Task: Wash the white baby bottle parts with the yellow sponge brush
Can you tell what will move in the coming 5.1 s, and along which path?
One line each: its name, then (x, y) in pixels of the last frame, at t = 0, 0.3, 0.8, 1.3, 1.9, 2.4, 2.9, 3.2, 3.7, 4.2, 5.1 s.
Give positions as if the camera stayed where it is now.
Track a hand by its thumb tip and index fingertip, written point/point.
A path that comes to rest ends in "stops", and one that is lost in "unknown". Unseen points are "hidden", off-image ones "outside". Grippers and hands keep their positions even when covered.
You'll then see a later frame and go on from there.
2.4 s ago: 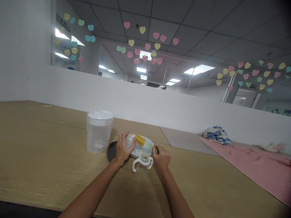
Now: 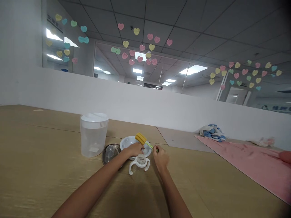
yellow sponge brush with green handle: (145, 142) (147, 141) (146, 142) (141, 145) (141, 147) (143, 144) (145, 140) (144, 141) (142, 143) (143, 141) (142, 141)
clear silicone bottle nipple: hidden (142, 148) (129, 143) (128, 140) (127, 143) (128, 141) (127, 141) (128, 141) (128, 141) (119, 142) hidden
left hand: (143, 152)/(144, 150) (145, 153)/(144, 151) (130, 144)/(131, 138) (127, 143)/(130, 137) (125, 141)/(127, 136) (129, 143)/(129, 136) (127, 143)/(128, 138) (129, 143)/(129, 137) (128, 143)/(129, 138) (119, 141)/(122, 138) (118, 145)/(121, 140)
right hand: (157, 146)/(155, 150) (157, 146)/(156, 150) (157, 146)/(155, 150) (152, 147)/(151, 152) (152, 147)/(152, 153) (153, 146)/(152, 152) (152, 145)/(152, 151) (150, 146)/(152, 152) stops

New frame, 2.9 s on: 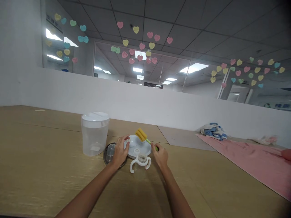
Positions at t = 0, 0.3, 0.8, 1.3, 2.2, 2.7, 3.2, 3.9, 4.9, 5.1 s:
clear silicone bottle nipple: (128, 140) (128, 140) (128, 140) (120, 141) hidden hidden (117, 147) stops
white bottle collar ring: (137, 151) (137, 151) (137, 151) (137, 151) (137, 151) (137, 151) (137, 151) hidden (133, 143) (128, 137)
left hand: (128, 142)/(129, 137) (130, 142)/(130, 136) (129, 142)/(129, 137) (120, 141)/(123, 137) (119, 144)/(122, 139) (132, 145)/(133, 143) (137, 150)/(136, 154) (139, 152)/(139, 154) (134, 145)/(133, 147) (129, 139)/(130, 139)

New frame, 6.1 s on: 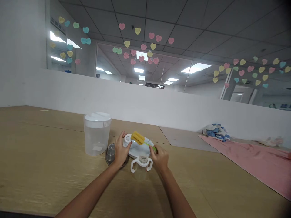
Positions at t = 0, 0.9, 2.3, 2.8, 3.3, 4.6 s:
yellow sponge brush with green handle: (144, 142) (146, 139) (146, 139) (149, 138) (149, 138) (141, 147)
white bottle collar ring: (128, 139) hidden (117, 155) stops
clear baby bottle with white handles: (142, 167) (142, 167) (145, 165) (147, 166) (129, 144) (134, 148)
left hand: (130, 141)/(126, 131) (123, 147)/(123, 147) (146, 164)/(144, 158) (152, 174)/(150, 155) (134, 146)/(130, 136) (131, 149)/(141, 144)
right hand: (151, 147)/(153, 149) (153, 144)/(156, 149) (153, 144)/(156, 149) (155, 144)/(157, 149) (158, 147)/(155, 147) (150, 151)/(150, 150)

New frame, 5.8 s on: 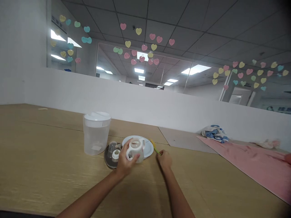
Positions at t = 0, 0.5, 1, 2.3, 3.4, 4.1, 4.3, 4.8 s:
yellow sponge brush with green handle: (155, 149) (155, 147) (155, 146) (153, 142) stops
clear silicone bottle nipple: (119, 146) (119, 146) (119, 146) hidden hidden (126, 144) (130, 147) (132, 147)
clear baby bottle with white handles: (135, 151) (148, 169) (146, 164) (140, 167) stops
thin wire straw brush: (138, 145) (138, 145) (138, 145) (140, 148) (156, 145) (159, 144) (158, 143) (144, 146)
left hand: (137, 153)/(132, 140) (148, 177)/(151, 159) (147, 171)/(148, 154) (120, 148)/(121, 149) (120, 147)/(120, 145) (124, 143)/(128, 140) (130, 147)/(134, 144) (132, 148)/(134, 150)
right hand: (159, 154)/(159, 154) (154, 156)/(154, 154) (152, 154)/(154, 154) (147, 147)/(141, 146) (157, 146)/(154, 146) (158, 146)/(155, 146) (157, 142)/(155, 141) (152, 141)/(144, 146)

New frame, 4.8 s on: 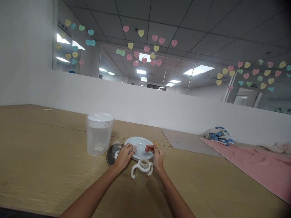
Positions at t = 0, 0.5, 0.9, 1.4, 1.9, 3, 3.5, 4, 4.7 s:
right hand: (155, 143)/(147, 147) (163, 143)/(150, 148) (158, 141)/(146, 148) (160, 142)/(148, 148) (158, 142)/(147, 149) (154, 143)/(144, 149) (156, 146)/(144, 143) (157, 155)/(149, 157) (152, 154)/(144, 148)

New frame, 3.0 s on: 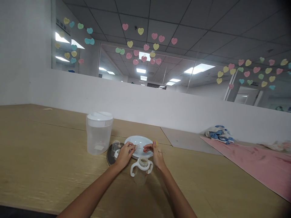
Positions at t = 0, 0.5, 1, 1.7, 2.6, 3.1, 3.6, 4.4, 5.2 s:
right hand: (154, 141)/(144, 148) (156, 145)/(144, 142) (157, 153)/(148, 156) (152, 152)/(144, 147) (146, 155)/(144, 148) (141, 156)/(140, 150) (140, 154)/(138, 150) (139, 152)/(138, 149) (141, 149)/(139, 148)

